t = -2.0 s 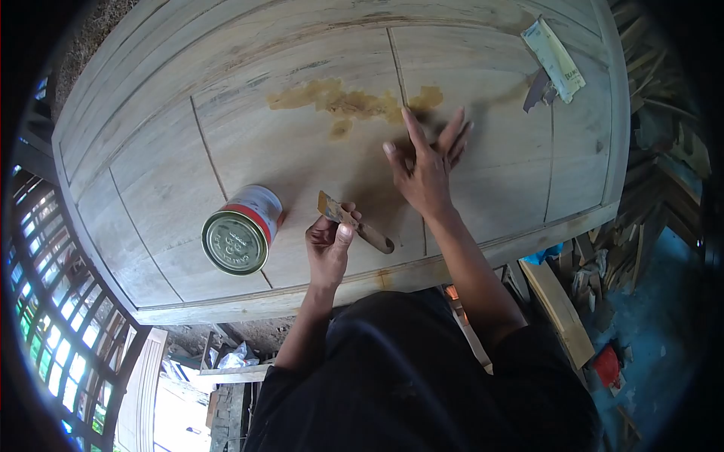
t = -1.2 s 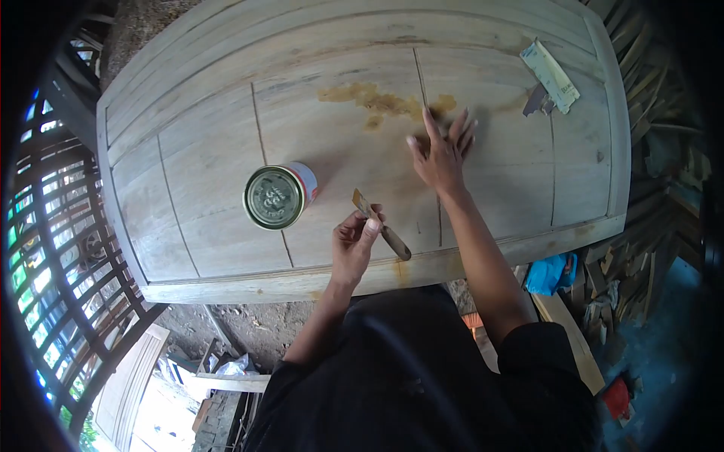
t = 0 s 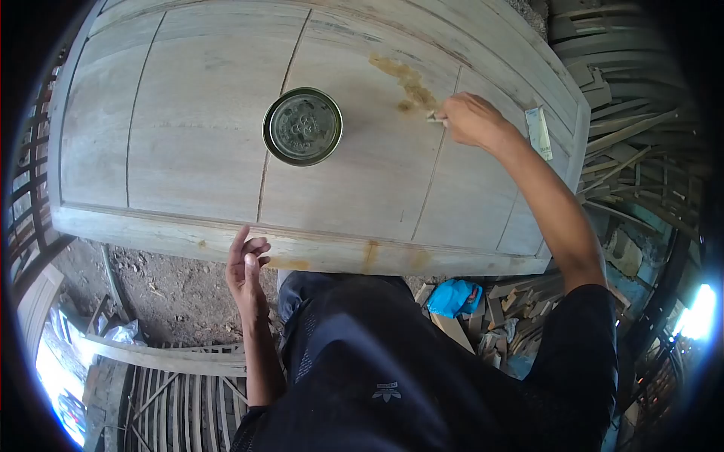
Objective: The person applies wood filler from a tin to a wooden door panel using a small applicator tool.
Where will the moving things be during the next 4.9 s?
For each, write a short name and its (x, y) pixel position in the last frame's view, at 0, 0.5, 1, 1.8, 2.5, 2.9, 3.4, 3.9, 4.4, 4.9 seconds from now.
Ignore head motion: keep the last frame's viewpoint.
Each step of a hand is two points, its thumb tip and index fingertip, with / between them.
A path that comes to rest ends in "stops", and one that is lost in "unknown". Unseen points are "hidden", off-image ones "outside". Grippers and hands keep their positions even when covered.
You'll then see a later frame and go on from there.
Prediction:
small putty knife with wooden handle: (441, 119) (448, 117) (444, 98) (438, 233) (469, 318) (470, 330) (521, 308) (544, 275) (553, 217) (554, 214)
left hand: (249, 252)/(245, 227) (200, 262)/(195, 241) (210, 253)/(203, 233) (208, 231)/(199, 206) (390, 299)/(387, 298) (389, 307)/(397, 310) (449, 245)/(446, 247) (474, 232)/(469, 226) (420, 286)/(418, 270) (426, 272)/(432, 257)
right hand: (456, 123)/(448, 119) (452, 119)/(442, 109) (449, 101)/(442, 94) (437, 238)/(428, 222) (475, 319)/(475, 297) (476, 327)/(476, 313) (528, 308)/(527, 297) (548, 275)/(547, 264) (553, 227)/(554, 218) (555, 220)/(553, 215)

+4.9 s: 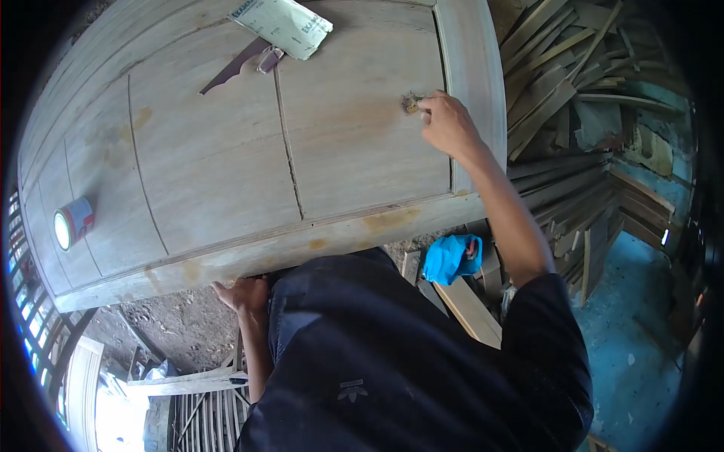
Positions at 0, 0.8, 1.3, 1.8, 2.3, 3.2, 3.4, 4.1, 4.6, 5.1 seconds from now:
small putty knife with wooden handle: (423, 106) (430, 105) (427, 116) (429, 142) (439, 105) (427, 141) (422, 121) (423, 111) (435, 102) (368, 223)
right hand: (429, 116)/(423, 108) (434, 112)/(431, 103) (435, 130)/(427, 118) (436, 144)/(432, 139) (435, 110)/(433, 103) (426, 139)/(423, 134) (424, 129)/(418, 122) (428, 122)/(426, 122) (438, 129)/(440, 132) (365, 219)/(355, 204)

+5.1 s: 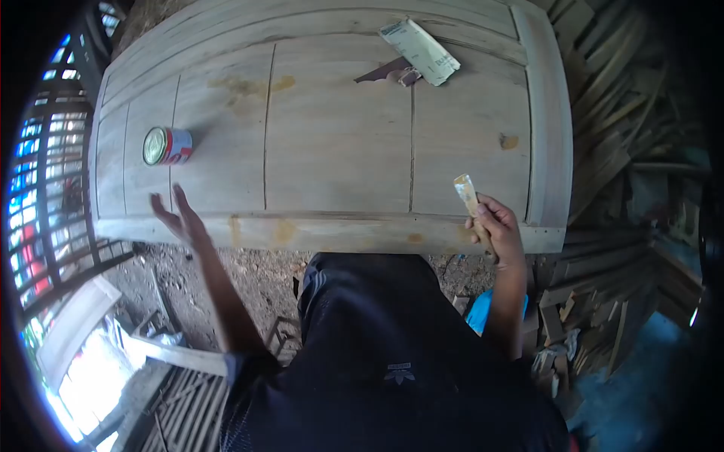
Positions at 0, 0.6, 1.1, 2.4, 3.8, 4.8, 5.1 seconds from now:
small putty knife with wooden handle: (476, 214) (461, 278) (463, 261) (348, 160) (374, 167) (513, 146) (520, 142)
red and white tin of wood filler: (172, 146) (177, 145) (246, 149) (350, 161) stops
round metal tin lid: (155, 146) (158, 138) (228, 135) (250, 202) (293, 183) (338, 163) (330, 168)
left hand: (176, 186)/(153, 194) (175, 129)/(148, 123) (245, 153)/(229, 111) (252, 203)/(239, 186) (306, 195)/(275, 158) (386, 161)/(346, 119) (317, 183)/(277, 166)
right hand: (476, 208)/(467, 199) (465, 268)/(463, 254) (468, 251)/(461, 238) (363, 161)/(364, 161) (386, 176)/(376, 166) (528, 163)/(516, 150) (524, 154)/(518, 143)

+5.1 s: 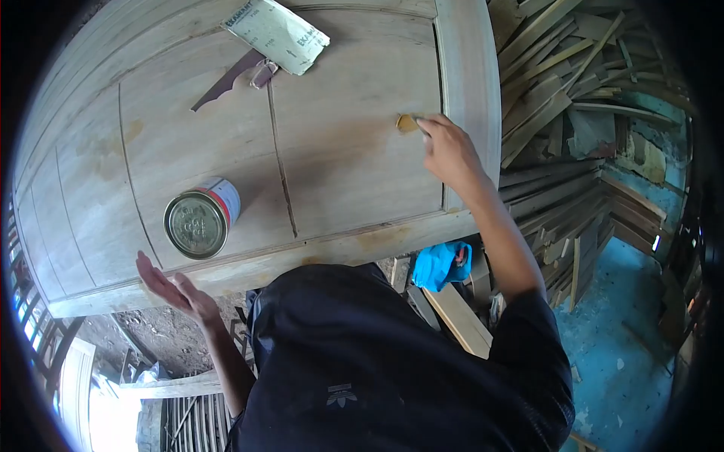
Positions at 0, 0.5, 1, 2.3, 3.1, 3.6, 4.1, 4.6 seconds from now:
small putty knife with wooden handle: (423, 127) (421, 127) (410, 125) (428, 127) (443, 148) (442, 147) (433, 135) (433, 145)
left hand: (174, 274)/(137, 262) (186, 314)/(179, 315) (193, 297)/(216, 270) (196, 289)/(217, 266) stops
right hand: (430, 142)/(420, 128) (437, 146)/(423, 131) (410, 129)/(408, 117) (444, 144)/(429, 132) (444, 153)/(437, 142) (443, 151)/(436, 138) (428, 136)/(427, 127) (430, 147)/(427, 137)

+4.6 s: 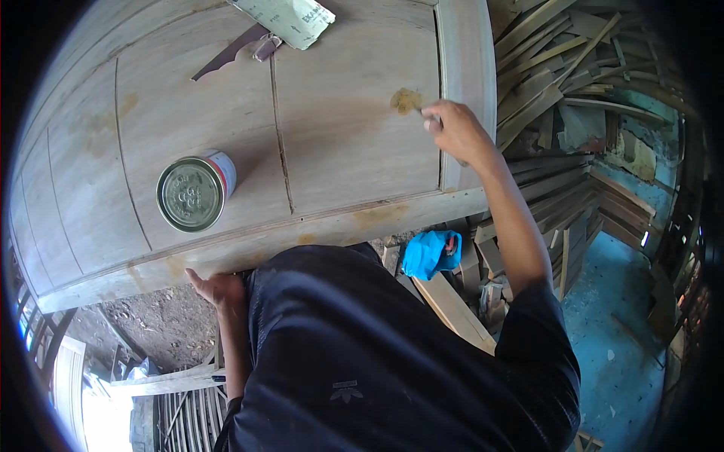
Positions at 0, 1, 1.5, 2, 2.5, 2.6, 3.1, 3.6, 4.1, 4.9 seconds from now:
small putty knife with wooden handle: (433, 122) (411, 97) (421, 96) (433, 108) (425, 99) (421, 109) (417, 116) (418, 107) (414, 120) (436, 107)
right hand: (430, 123)/(427, 114) (442, 104)/(421, 101) (434, 104)/(425, 101) (448, 126)/(437, 113) (432, 113)/(421, 104) (419, 109)/(412, 100) (420, 119)/(414, 110) (433, 124)/(421, 111) (413, 119)/(412, 107) (436, 115)/(431, 104)

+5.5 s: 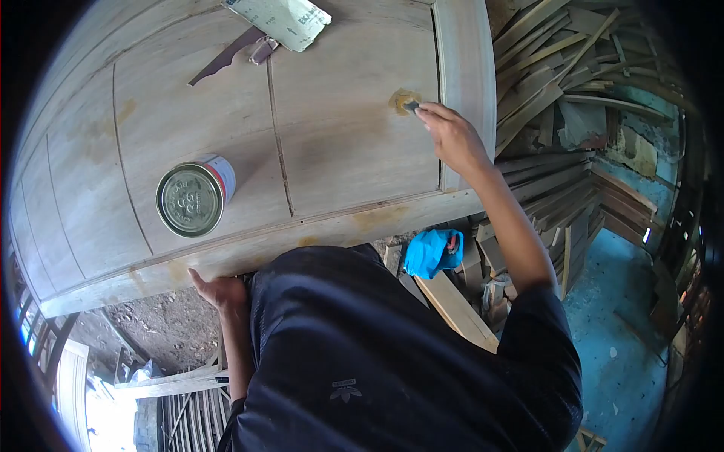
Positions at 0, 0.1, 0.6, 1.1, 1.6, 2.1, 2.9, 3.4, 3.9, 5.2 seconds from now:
small putty knife with wooden handle: (419, 110) (409, 105) (399, 124) (413, 130) (428, 145) (418, 116) (423, 127) (460, 157) (484, 192) (447, 144)
right hand: (430, 127)/(421, 112) (422, 122)/(411, 107) (406, 137)/(405, 130) (423, 138)/(417, 130) (428, 142)/(423, 134) (429, 134)/(418, 124) (416, 123)/(415, 117) (451, 155)/(446, 143) (491, 184)/(484, 169) (453, 142)/(450, 140)

